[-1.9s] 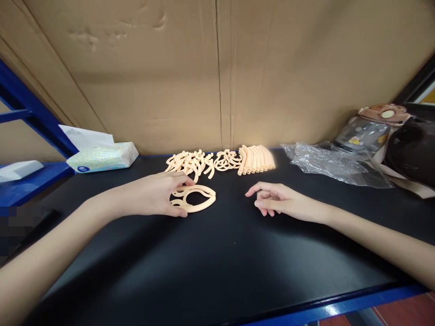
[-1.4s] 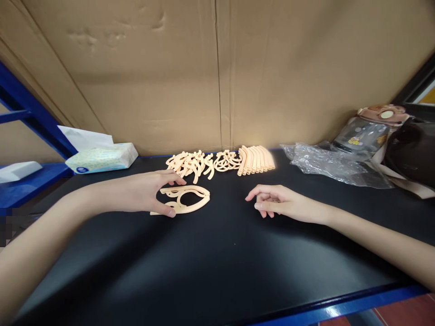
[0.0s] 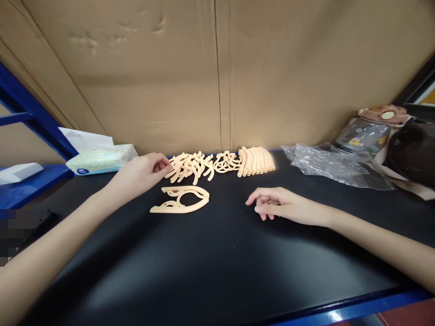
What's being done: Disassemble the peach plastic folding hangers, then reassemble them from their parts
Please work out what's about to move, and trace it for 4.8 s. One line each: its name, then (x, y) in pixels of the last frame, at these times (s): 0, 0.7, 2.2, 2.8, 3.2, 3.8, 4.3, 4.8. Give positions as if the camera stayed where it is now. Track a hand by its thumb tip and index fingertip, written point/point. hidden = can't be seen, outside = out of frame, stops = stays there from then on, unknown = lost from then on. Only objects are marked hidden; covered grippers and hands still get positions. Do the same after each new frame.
S-curved peach hanger piece: hidden (172, 169) (239, 210) (243, 208) (244, 204) (244, 202) (240, 205) (239, 205)
S-curved peach hanger piece: hidden hidden hidden hidden (213, 166) (224, 176) (243, 208) (245, 210)
left hand: (175, 169)/(169, 172) (173, 174)/(168, 177) (223, 219)/(216, 227) (213, 175)/(206, 179) (213, 176)/(204, 178) (214, 188)/(211, 195) (221, 208)/(219, 219) (223, 210)/(222, 220)
right hand: (256, 210)/(249, 209) (257, 209)/(249, 209) (253, 202)/(250, 203) (256, 197)/(254, 201) (257, 194)/(255, 197) (257, 193)/(256, 196) (259, 189)/(255, 192) (259, 208)/(249, 199)

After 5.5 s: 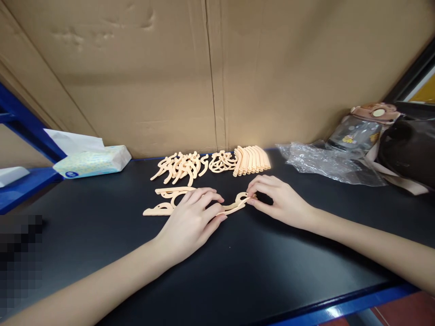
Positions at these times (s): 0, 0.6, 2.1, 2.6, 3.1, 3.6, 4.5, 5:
S-curved peach hanger piece: (235, 205) (235, 205) (240, 217) (240, 213) (238, 213) (238, 215) stops
S-curved peach hanger piece: (238, 207) (238, 207) (243, 221) (243, 217) (242, 217) stops
left hand: (223, 215)/(226, 212) (220, 214)/(230, 211) (230, 234)/(238, 224) (230, 232)/(239, 221) (228, 230)/(237, 222) (227, 227)/(235, 222) (234, 157)/(232, 161) (236, 155)/(234, 157)
right hand: (250, 200)/(251, 201) (245, 198)/(248, 198) (250, 215)/(249, 210) (249, 212)/(249, 205) (249, 213)/(248, 206) (248, 210)/(246, 205) (252, 198)/(250, 199) (252, 199)/(251, 200)

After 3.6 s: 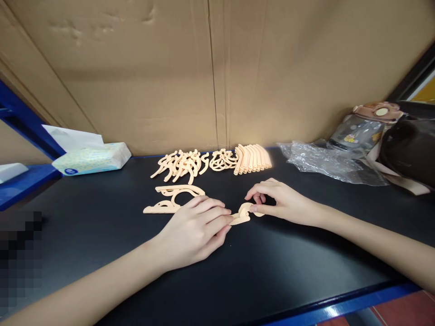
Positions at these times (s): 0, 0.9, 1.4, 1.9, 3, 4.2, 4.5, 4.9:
peach hanger hook: hidden hidden (238, 153) (232, 196) (225, 203) (223, 194) stops
left hand: (228, 225)/(236, 220) (235, 155)/(233, 159) (237, 153)/(235, 155) (229, 198)/(224, 202) (224, 208)/(226, 208) (244, 254)/(228, 264) stops
right hand: (250, 208)/(247, 203) (253, 197)/(251, 197) (254, 197)/(252, 198) (255, 199)/(253, 200) (251, 198)/(251, 198) (258, 179)/(256, 183) (268, 154)/(268, 151) (259, 150)/(265, 145)

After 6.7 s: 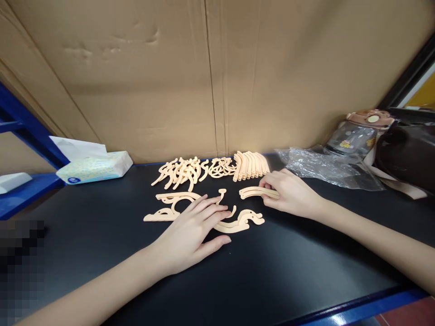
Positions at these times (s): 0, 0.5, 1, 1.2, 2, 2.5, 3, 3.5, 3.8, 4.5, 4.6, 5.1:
peach hanger hook: (222, 202) (222, 202) (222, 202) (223, 207) (225, 205) (224, 210) (240, 211) (259, 219) (260, 220) (254, 211) (256, 199) (264, 186)
long peach hanger arm: (259, 194) (259, 197) (261, 197) (261, 197) (248, 197) (248, 197) (248, 197) (248, 197) (248, 197) (248, 197) (248, 197) (256, 198)
long peach hanger arm: (259, 189) (259, 192) (261, 192) (261, 193) (248, 192) (248, 192) (248, 192) (248, 192) (248, 192) (248, 192) (248, 192) (253, 192)
left hand: (228, 239)/(233, 217) (228, 238)/(234, 216) (210, 221)/(225, 222) (207, 210)/(221, 207) (212, 212)/(220, 212) (212, 209)/(219, 212) (229, 226)/(235, 220) (238, 236)/(245, 223) (237, 236)/(239, 234) (232, 230)/(236, 229) (229, 228)/(236, 226) (229, 233)/(238, 230)
right hand: (265, 194)/(263, 193) (264, 197)/(264, 197) (263, 198)/(261, 193) (259, 199)/(261, 191) (256, 201)/(259, 190) (257, 201)/(260, 190) (250, 221)/(250, 216) (252, 200)/(263, 217) (252, 198)/(261, 216) (253, 215)/(258, 222) (254, 203)/(261, 210) (259, 196)/(262, 186)

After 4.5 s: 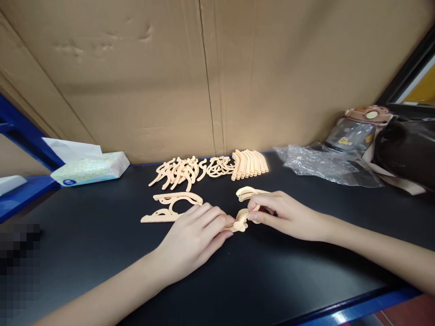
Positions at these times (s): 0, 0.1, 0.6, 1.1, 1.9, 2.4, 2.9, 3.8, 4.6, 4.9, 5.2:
S-curved peach hanger piece: (240, 215) (240, 215) (237, 220) (237, 215) (232, 197) stops
S-curved peach hanger piece: (241, 226) (241, 226) (240, 225) (241, 220) (235, 201) stops
peach hanger hook: (251, 212) (253, 199) (261, 185) (263, 183) (256, 205) (254, 205) (259, 195) (253, 193) (251, 197) (249, 200) (249, 194)
long peach hanger arm: (245, 197) (245, 197) (253, 197) (255, 195) (247, 219) (249, 218) (254, 227) (199, 280) (213, 227) (220, 223) (223, 212)
long peach hanger arm: (245, 190) (245, 190) (250, 192) (253, 190) (246, 212) (253, 212) (256, 223) stops
left hand: (229, 231)/(233, 229) (226, 228)/(233, 227) (226, 233)/(236, 230) (230, 239)/(236, 224) (227, 228)/(232, 209) (226, 228)/(236, 218) (228, 235)/(226, 230) (219, 237)/(222, 239) (212, 228)/(218, 223) (217, 230)/(218, 230) (219, 220)/(222, 222)
right hand: (250, 215)/(256, 223) (251, 203)/(259, 210) (257, 195)/(260, 185) (261, 192)/(265, 188) (257, 216)/(255, 210) (253, 217)/(253, 209) (252, 198)/(258, 202) (251, 198)/(251, 204) (248, 206)/(249, 211) (246, 208)/(245, 214) (246, 201)/(246, 207)

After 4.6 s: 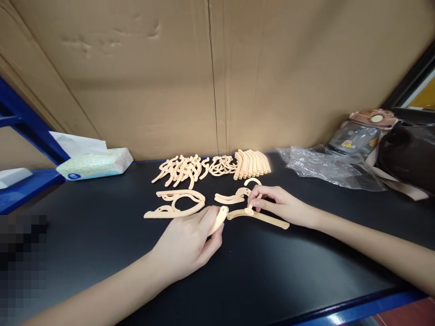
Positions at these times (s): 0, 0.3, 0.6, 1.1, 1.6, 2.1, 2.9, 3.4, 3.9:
peach hanger hook: (255, 196) (253, 198) (253, 193) (252, 195) (250, 198) (251, 209) (252, 196) stops
long peach hanger arm: (217, 223) (224, 220) (227, 209) (234, 216) (237, 220) (243, 228) (238, 218) stops
left hand: (216, 224)/(222, 220) (221, 227)/(222, 227) (223, 217)/(225, 220) (225, 224)/(233, 224) (226, 226)/(236, 222) (230, 231)/(242, 224) (229, 224)/(238, 215) stops

